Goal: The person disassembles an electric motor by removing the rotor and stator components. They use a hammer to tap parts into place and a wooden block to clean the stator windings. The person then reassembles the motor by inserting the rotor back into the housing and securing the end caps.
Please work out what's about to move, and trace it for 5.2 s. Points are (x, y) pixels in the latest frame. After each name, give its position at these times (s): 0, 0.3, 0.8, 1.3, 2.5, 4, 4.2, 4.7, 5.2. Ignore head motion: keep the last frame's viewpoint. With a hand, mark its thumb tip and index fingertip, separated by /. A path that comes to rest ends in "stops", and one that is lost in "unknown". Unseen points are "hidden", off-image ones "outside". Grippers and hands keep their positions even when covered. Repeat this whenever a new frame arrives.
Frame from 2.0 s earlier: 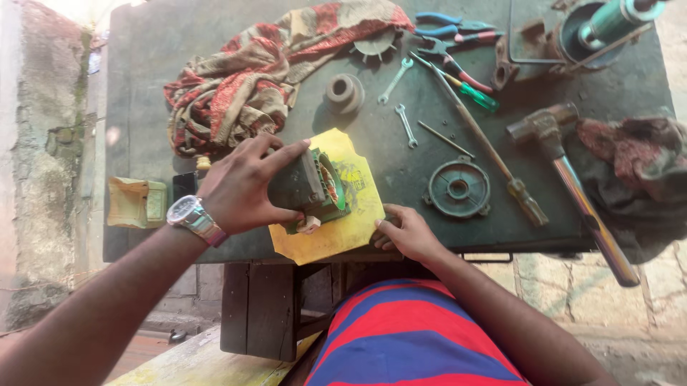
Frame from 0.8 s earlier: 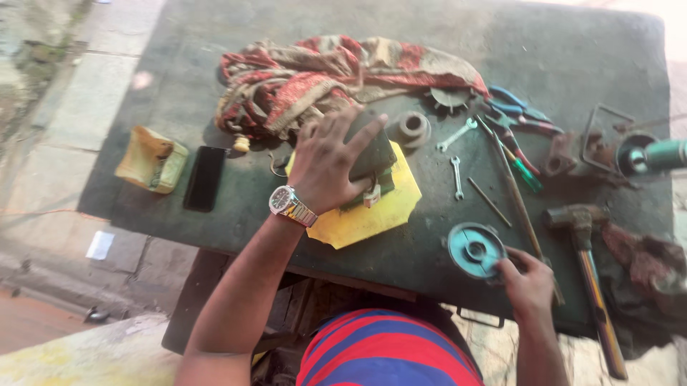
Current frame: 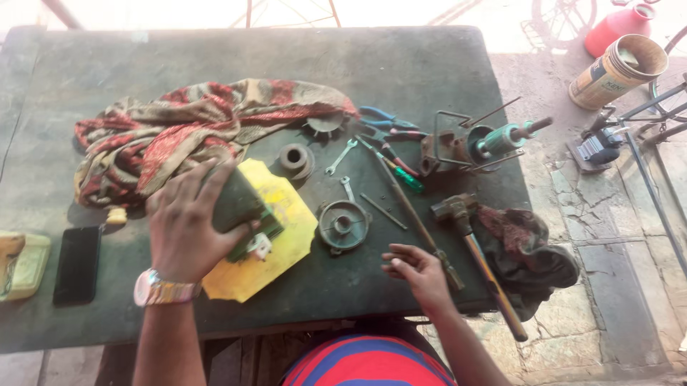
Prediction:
green motor stator housing: (240, 212) (230, 214) (179, 193) stops
round motor end cap: (342, 225) (342, 225) (342, 225) (342, 225) (178, 197) (132, 173) stops
green rotor with rusty pump head: (474, 147) (474, 147) (464, 147) (495, 162) (402, 269) (365, 270) (353, 257) (299, 267) (288, 261)
left hand: (256, 230)/(228, 162) (240, 229)/(208, 172) (242, 250)/(210, 208) (350, 282)/(342, 264) (205, 233)/(190, 219) (288, 224)/(282, 208) (314, 261)/(321, 254) (314, 334)/(297, 331) (333, 286)/(317, 294)
right hand: (396, 260)/(392, 246) (487, 206)/(487, 214) (465, 152)/(494, 123) (494, 153)/(518, 138) (417, 258)/(446, 237) (377, 271)/(389, 245) (364, 263)/(370, 235) (304, 270)/(278, 246) (282, 207)/(265, 195)

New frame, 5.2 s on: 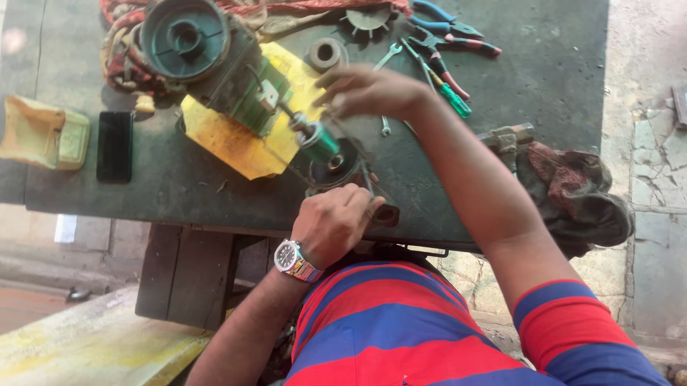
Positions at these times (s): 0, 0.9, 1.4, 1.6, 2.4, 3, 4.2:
green rotor with rusty pump head: (338, 169) (348, 160) (341, 160) (333, 160) (320, 165) (327, 169) (355, 166)
metal-handled hammer: (511, 155) (514, 164) (488, 178) (431, 154) (369, 166) (448, 230) (476, 222)
left hand: (382, 205)/(363, 210) (395, 129)/(397, 138) (328, 127)/(336, 138) (325, 130)/(331, 139) (321, 203)/(297, 131) (328, 208)/(302, 153) (355, 206)/(325, 159)
right hand: (337, 111)/(319, 95) (494, 170)/(517, 168) (440, 181)/(454, 151) (374, 161)/(398, 117) (347, 140)/(380, 124) (426, 227)/(441, 228) (449, 223)/(459, 227)

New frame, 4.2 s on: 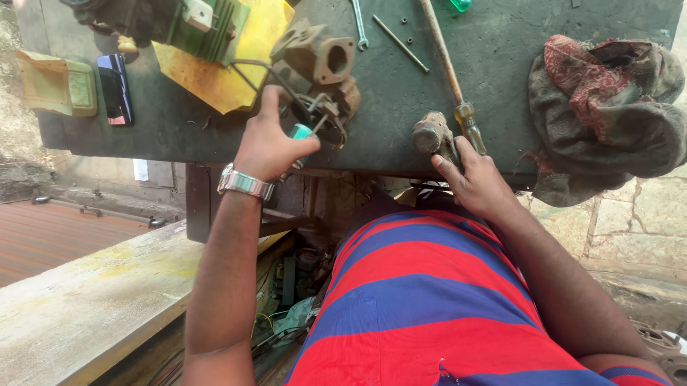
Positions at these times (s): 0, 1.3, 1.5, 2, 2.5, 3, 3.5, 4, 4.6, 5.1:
green rotor with rusty pump head: (313, 99) (326, 104) (328, 102) (321, 97) (325, 93) (327, 97) (330, 98) (333, 87) (337, 77) (338, 82)
metal-handled hammer: (447, 152) (433, 162) (463, 149) (436, 172) (432, 160) (445, 144) (483, 224) (458, 161) (424, 123) (527, 325)
left hand: (315, 144)/(281, 94) (314, 136)/(301, 95) (315, 135)/(302, 91) (310, 130)/(302, 92) (310, 126)/(296, 88) (312, 128)/(296, 86) (313, 126)/(298, 77) (321, 124)/(306, 67) (321, 117)/(306, 65) (322, 123)/(311, 61)
right hand: (434, 159)/(452, 164) (415, 136)/(423, 131) (464, 171)/(457, 143) (423, 141)/(424, 147) (421, 175)/(433, 188) (400, 166)/(423, 147) (424, 243)/(445, 211) (441, 178)/(453, 186) (414, 152)/(434, 151) (455, 291)/(463, 242)

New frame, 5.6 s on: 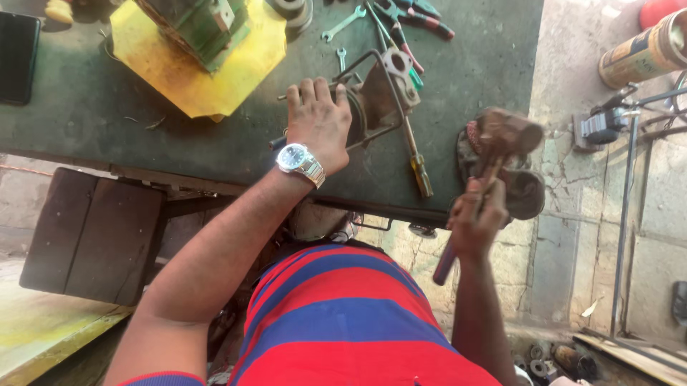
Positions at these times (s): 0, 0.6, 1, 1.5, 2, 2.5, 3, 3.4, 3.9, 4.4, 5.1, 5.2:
green rotor with rusty pump head: (357, 107) (362, 111) (353, 113) (344, 105) (338, 105) (335, 100) (328, 98) (334, 105) (344, 108) (343, 114) stops
metal-handled hammer: (488, 174) (430, 170) (462, 189) (458, 182) (457, 179) (461, 179) (460, 174) (456, 180) (487, 187) (432, 182) (432, 180) (451, 181)
left hand: (332, 145)/(335, 86) (334, 146)/(342, 88) (325, 149)/(332, 89) (319, 152)/(320, 89) (316, 147)/(318, 81) (317, 145)/(321, 79) (307, 144)/(312, 77) (320, 153)/(310, 79) (320, 153)/(319, 88) (319, 153)/(319, 94) (324, 157)/(318, 95) (325, 159)/(319, 97)
right hand: (474, 183)/(469, 185) (426, 185)/(424, 186) (452, 199)/(449, 206) (454, 187)/(444, 191) (460, 176)/(450, 185) (476, 171)/(456, 186) (476, 165)/(455, 179) (467, 172)/(448, 186) (460, 197)/(463, 195) (416, 189)/(424, 184) (415, 186)/(419, 189) (430, 198)/(433, 188)

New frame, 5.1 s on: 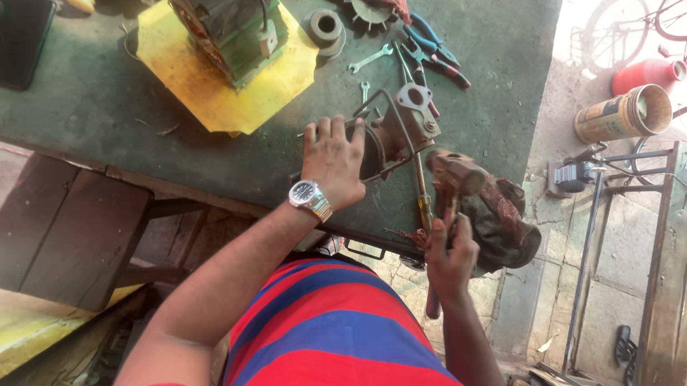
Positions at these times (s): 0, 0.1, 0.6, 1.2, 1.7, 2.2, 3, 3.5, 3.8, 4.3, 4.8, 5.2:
green rotor with rusty pump head: (380, 144) (379, 143) (387, 138) (392, 141) (400, 146) (403, 154) (409, 168) (413, 164) (412, 159) (419, 148) (415, 159) (409, 160)
metal-handled hammer: (449, 212) (471, 218) (454, 216) (440, 206) (480, 201) (476, 197) stops
long amber-handled screwdriver: (418, 163) (418, 163) (418, 163) (418, 163) (418, 163) (418, 163) (418, 163) (418, 163) (418, 163) (480, 156) (520, 231) (518, 225)
left hand: (353, 178)/(357, 117) (353, 180)/(356, 119) (365, 181)/(364, 120) (361, 185)/(363, 121) (359, 186)/(378, 124) (358, 188)/(395, 131) (356, 179)/(387, 153) (384, 172)/(393, 158) (388, 165)/(394, 157) (400, 154)/(396, 151) (408, 169)/(456, 159) (403, 168)/(448, 163)
right hand: (438, 221)/(440, 222) (456, 237)/(457, 226) (440, 223)/(441, 227) (428, 218)/(430, 220) (472, 213)/(489, 193) (453, 186)/(473, 151) (412, 205)/(462, 170) (428, 216)/(454, 190) (454, 223)/(467, 210) (499, 200)/(514, 191) (615, 281)/(599, 271) (624, 286)/(592, 271)

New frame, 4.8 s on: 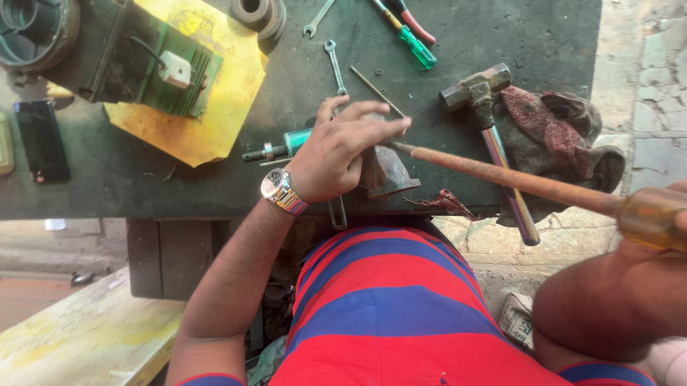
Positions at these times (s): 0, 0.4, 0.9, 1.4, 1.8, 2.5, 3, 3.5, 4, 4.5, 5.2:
metal-handled hammer: (492, 142) (492, 142) (492, 142) (492, 142) (523, 161) outside outside hidden hidden hidden hidden
long amber-handled screwdriver: (526, 183) (524, 175) (522, 178) (534, 172) (497, 186) (466, 127) (485, 125) (479, 117) (489, 113) (487, 119) (474, 99)
left hand: (357, 151)/(406, 121) (353, 150)/(400, 128) (353, 154)/(402, 132) (559, 269)/(594, 207) (563, 259)/(522, 213) (567, 197)/(581, 169) (567, 199)/(590, 157) (559, 184)/(573, 154) (569, 178)/(565, 151) (562, 186)/(570, 155) (562, 164)/(563, 141)
right hand: outside/(683, 211) outside/(671, 212) outside/(674, 205) (590, 247)/(596, 194) (497, 155)/(521, 138) outside outside outside outside outside outside

